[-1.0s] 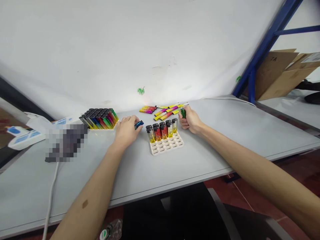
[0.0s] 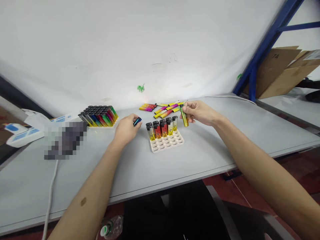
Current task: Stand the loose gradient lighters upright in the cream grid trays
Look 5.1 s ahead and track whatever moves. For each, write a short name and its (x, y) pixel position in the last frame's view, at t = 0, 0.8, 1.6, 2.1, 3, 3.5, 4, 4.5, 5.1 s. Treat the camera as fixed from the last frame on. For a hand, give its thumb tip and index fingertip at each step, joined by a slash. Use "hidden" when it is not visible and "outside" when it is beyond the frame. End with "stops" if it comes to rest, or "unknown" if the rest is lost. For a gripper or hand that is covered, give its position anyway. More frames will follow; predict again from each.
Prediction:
green and yellow lighter: (184, 116) (177, 125) stops
blue and yellow lighter: (137, 122) (137, 121) (138, 123) (149, 117) (185, 109) (184, 108) (184, 111) stops
red and yellow lighter: (166, 113) (166, 113) (166, 113) (166, 113) (166, 113) (166, 113) (162, 115) (157, 118) (154, 119)
magenta and yellow lighter: (161, 113) (161, 113) (161, 113) (161, 113) (161, 113) (161, 113) (157, 113) (152, 114) (150, 114)
left hand: (140, 122)/(139, 119) (141, 121)/(140, 118) (141, 125)/(141, 123) (148, 122)/(149, 119) (154, 126)/(156, 118) (158, 127)/(163, 113) unknown
right hand: (180, 109)/(185, 114) (176, 126)/(183, 120) (175, 115)/(184, 121) (170, 112)/(170, 115) (182, 100)/(183, 103) (183, 95)/(178, 103) (184, 102)/(183, 112) stops

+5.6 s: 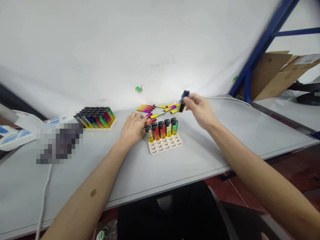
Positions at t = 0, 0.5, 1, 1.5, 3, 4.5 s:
blue and yellow lighter: (184, 101) (152, 140) stops
red and yellow lighter: (150, 122) (149, 121) (147, 121) (146, 108) (180, 111) (161, 129)
magenta and yellow lighter: (147, 117) (147, 117) (146, 118) hidden (143, 123) (137, 120)
left hand: (145, 128)/(149, 126) (146, 126)/(148, 126) (146, 124)/(146, 127) (145, 112)/(149, 111) (141, 127)/(142, 127) (137, 123)/(136, 119)
right hand: (184, 99)/(183, 102) (153, 142)/(148, 136) (150, 133)/(147, 126) (149, 106)/(151, 107) (179, 102)/(177, 113) (163, 130)/(163, 122)

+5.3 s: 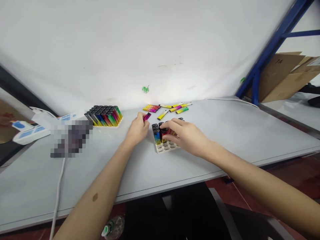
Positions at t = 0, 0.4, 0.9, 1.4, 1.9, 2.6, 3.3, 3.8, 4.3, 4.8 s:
magenta and yellow lighter: (146, 118) (148, 118) (151, 116) (163, 106) (189, 111) (190, 111) (189, 113) (188, 114) (191, 105) (171, 133)
left hand: (146, 121)/(147, 118) (147, 121)/(149, 117) (152, 120)/(152, 116) (155, 116)/(155, 115) (149, 129)/(154, 125) stops
right hand: (165, 136)/(162, 130) (168, 135)/(165, 131) (165, 118)/(163, 118) (164, 102)/(168, 103) (187, 106)/(187, 107) (191, 101)/(190, 112) (188, 104)/(189, 114) (187, 107)/(188, 115) (192, 98)/(189, 105) (174, 136)/(172, 130)

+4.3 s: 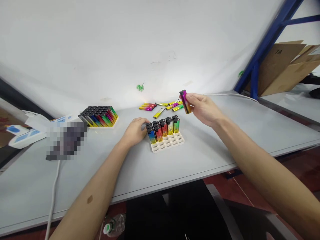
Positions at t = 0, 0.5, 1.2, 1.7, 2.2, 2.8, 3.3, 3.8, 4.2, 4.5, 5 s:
magenta and yellow lighter: (186, 102) (167, 131) stops
magenta and yellow lighter: (146, 109) (146, 109) (146, 109) (148, 112) (149, 118) (162, 113) (183, 106) (184, 108) stops
silver and yellow lighter: (159, 113) (159, 113) (159, 113) (159, 113) (159, 113) (159, 113) (159, 113) (154, 119) stops
red and yellow lighter: (147, 106) (147, 106) (147, 106) (150, 109) (150, 114) stops
left hand: (145, 129)/(150, 126) (146, 129)/(150, 126) (148, 118)/(149, 115) (149, 114)/(152, 107) (148, 119)/(148, 120) (160, 115)/(161, 113) (155, 123)/(160, 118) (148, 126)/(149, 124) stops
right hand: (185, 95)/(183, 102) (168, 134)/(166, 128) (177, 96)/(174, 103) (175, 109)/(174, 113) (175, 110)/(174, 116) (164, 115)/(162, 111) (180, 105)/(183, 102) (182, 98)/(182, 110) (180, 103)/(183, 111) (180, 101)/(182, 112) (182, 101)/(183, 111)

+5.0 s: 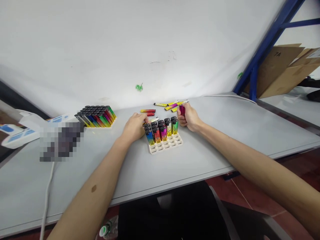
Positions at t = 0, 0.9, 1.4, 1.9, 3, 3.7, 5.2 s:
magenta and yellow lighter: (182, 111) (180, 123) (171, 130) stops
silver and yellow lighter: (153, 120) (150, 120) (149, 119) (153, 112) (184, 107) (180, 110) (182, 124)
left hand: (146, 127)/(147, 125) (147, 127)/(150, 124) (149, 124)/(151, 120) (155, 117)/(152, 115) unknown
right hand: (180, 102)/(181, 112) (180, 120)/(183, 111) (170, 133)/(173, 127) (176, 104)/(175, 112) (181, 95)/(176, 104) (179, 102)/(182, 113) (184, 121)/(184, 115)

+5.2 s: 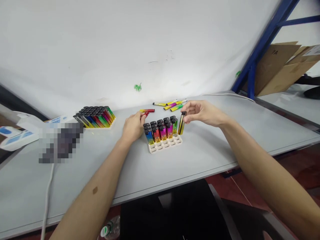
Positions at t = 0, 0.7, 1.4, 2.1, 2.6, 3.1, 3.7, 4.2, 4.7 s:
silver and yellow lighter: (182, 123) (176, 129) (176, 129) (176, 129) (176, 129) (176, 129) (176, 129) hidden hidden
red and yellow lighter: (146, 115) (146, 114) (163, 108) (183, 106) (181, 107) (180, 108) (181, 116) (156, 139) (154, 140)
left hand: (145, 115)/(146, 118) (146, 117)/(148, 114) (153, 117)/(154, 114) (146, 129)/(150, 123) (147, 129)/(150, 123) (147, 129)/(150, 123) (148, 129)/(151, 123) stops
right hand: (183, 120)/(184, 114) (178, 114)/(183, 122) (162, 102)/(164, 104) (182, 95)/(182, 107) (179, 99)/(181, 109) (178, 101)/(181, 109) (172, 115)/(176, 115) (151, 146)/(151, 139) (153, 113)/(158, 119)

